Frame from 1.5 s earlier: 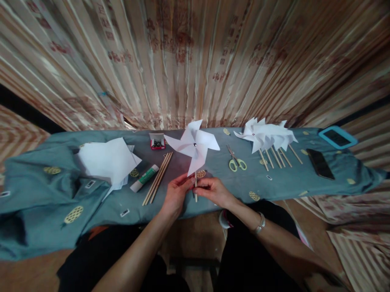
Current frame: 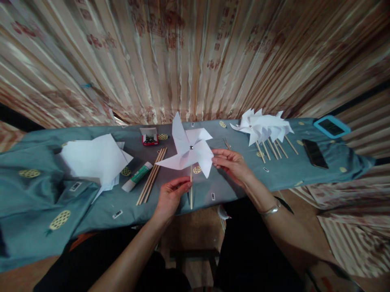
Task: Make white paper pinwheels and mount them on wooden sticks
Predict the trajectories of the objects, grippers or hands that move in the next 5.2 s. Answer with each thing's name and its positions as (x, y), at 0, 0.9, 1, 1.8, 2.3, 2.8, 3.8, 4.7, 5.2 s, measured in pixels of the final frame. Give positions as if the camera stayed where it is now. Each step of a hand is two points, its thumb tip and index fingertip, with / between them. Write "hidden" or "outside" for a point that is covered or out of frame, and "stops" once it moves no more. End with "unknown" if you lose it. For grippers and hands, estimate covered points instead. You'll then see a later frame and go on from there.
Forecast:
white paper pinwheel on a wooden stick: (191, 151) (191, 140) (215, 130) (247, 127) stops
square white paper sheet: (106, 159) (106, 159) (106, 159) (106, 159) (106, 159) (106, 159) (106, 159) (108, 144) (195, 180)
left hand: (194, 183)/(190, 180) (200, 183)/(195, 171) (200, 184)/(196, 173) (183, 188)/(183, 182) (132, 183)/(134, 174) (134, 185)/(135, 173) (144, 185)/(144, 176) (136, 183)/(138, 173) (190, 201)/(195, 194)
right hand: (212, 160)/(211, 153) (204, 183)/(207, 183) (224, 169)/(227, 171) (246, 154)/(245, 155) (158, 170)/(153, 165) (149, 164)/(143, 156) (61, 173)/(76, 182) (130, 132)/(133, 136) (217, 180)/(218, 182)

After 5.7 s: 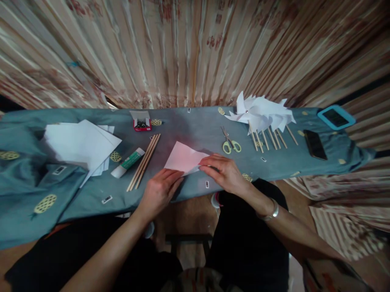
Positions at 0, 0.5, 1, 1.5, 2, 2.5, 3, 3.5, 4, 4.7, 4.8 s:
left hand: (181, 180)/(184, 175) (174, 174)/(170, 160) (188, 187)/(188, 169) (189, 188)/(185, 167) unknown
right hand: (200, 169)/(196, 170) (192, 152)/(191, 155) (183, 147)/(181, 150) (182, 146)/(182, 148) (183, 145)/(182, 147) (182, 146)/(181, 145) (191, 162)/(195, 144) (212, 157)/(214, 143) (200, 159)/(202, 143) (220, 153)/(219, 140) (213, 155)/(209, 143)

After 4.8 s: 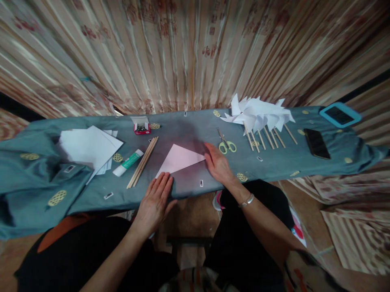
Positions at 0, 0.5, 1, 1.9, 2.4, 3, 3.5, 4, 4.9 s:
square white paper sheet: (179, 159) (187, 152) (185, 155) (190, 161) (190, 169) (185, 171) (179, 167) stops
left hand: (174, 198)/(172, 179) (175, 176)/(166, 154) (179, 160)/(178, 146) (176, 171)/(181, 166) (179, 185)/(187, 179) (178, 192)/(182, 185) (170, 183)/(168, 164) (184, 187)/(186, 173) (187, 193)/(184, 172)
right hand: (207, 154)/(203, 144) (204, 155)/(202, 150) (196, 168)/(195, 159) (203, 154)/(205, 137) (208, 169)/(200, 160) (204, 177)/(198, 179) (189, 162)/(186, 162) (186, 161)/(185, 162) (187, 161)/(186, 162)

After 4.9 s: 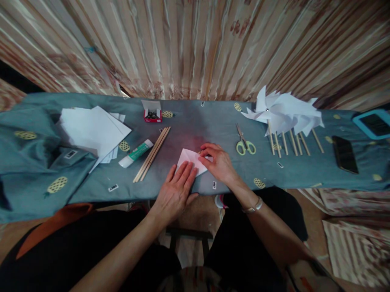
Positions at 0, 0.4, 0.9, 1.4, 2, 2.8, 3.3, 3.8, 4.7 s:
square white paper sheet: (190, 161) (190, 161) (192, 160) (195, 162) (193, 166) (189, 163) (193, 154) (195, 150) (189, 127)
left hand: (197, 193)/(196, 170) (198, 194)/(197, 170) (198, 192)/(196, 170) (195, 192)/(195, 171) (168, 210)/(176, 189) (174, 209)/(177, 188) (169, 210)/(173, 188) (184, 155)/(184, 158) (173, 132)/(171, 130)
right hand: (200, 157)/(200, 159) (200, 156)/(199, 158) (199, 168)/(207, 149) (216, 160)/(223, 143) (226, 159)/(223, 144) (197, 161)/(195, 150) (210, 149)/(208, 148) (219, 152)/(217, 151) (243, 149)/(243, 146)

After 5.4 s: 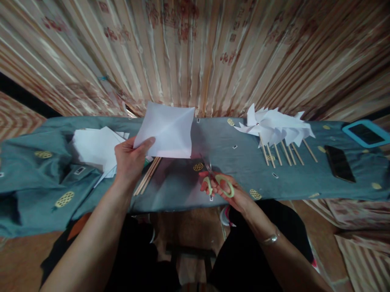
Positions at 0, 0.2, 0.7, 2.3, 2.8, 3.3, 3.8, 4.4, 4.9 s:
square white paper sheet: (168, 131) (176, 136) (183, 141) (188, 147) (189, 146) (189, 146) (191, 150) stops
green-handled scissors: (215, 180) (208, 180) stops
left hand: (156, 140)/(152, 142) (162, 143)/(161, 143) (172, 148)/(170, 146) (175, 150)/(172, 146) (175, 151)/(173, 149) (176, 152)/(174, 151) (179, 154)/(176, 152) (181, 156)/(178, 154) (181, 156)/(178, 154)
right hand: (219, 183)/(200, 176) (211, 193)/(196, 181) (208, 193)/(198, 181) (204, 191)/(197, 182) stops

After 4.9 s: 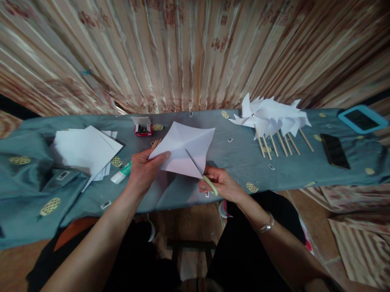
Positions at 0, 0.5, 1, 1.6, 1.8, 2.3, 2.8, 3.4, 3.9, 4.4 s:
square white paper sheet: (185, 147) (185, 148) (167, 136) (195, 177) (194, 168) (192, 150) (177, 146) (168, 137) stops
green-handled scissors: (202, 175) (202, 175) (216, 179) (219, 159) (220, 157) (216, 153) (207, 163) (189, 193) (187, 190) (186, 190)
left hand: (172, 154)/(170, 152) (172, 154)/(169, 153) (158, 146)/(155, 146) (186, 171)/(185, 162) (182, 160)/(171, 141) (200, 169)/(196, 160) (182, 158)/(176, 152) (173, 150)/(167, 147) (176, 151)/(170, 148) (177, 152)/(170, 148)
right hand: (197, 188)/(196, 178) (196, 189)/(197, 180) (215, 192)/(209, 185) (212, 171)/(212, 155) (214, 166)/(213, 154) (205, 160)/(209, 149) (195, 174)/(199, 165) (179, 203)/(181, 199) (177, 199)/(179, 196) (178, 197)/(179, 195)

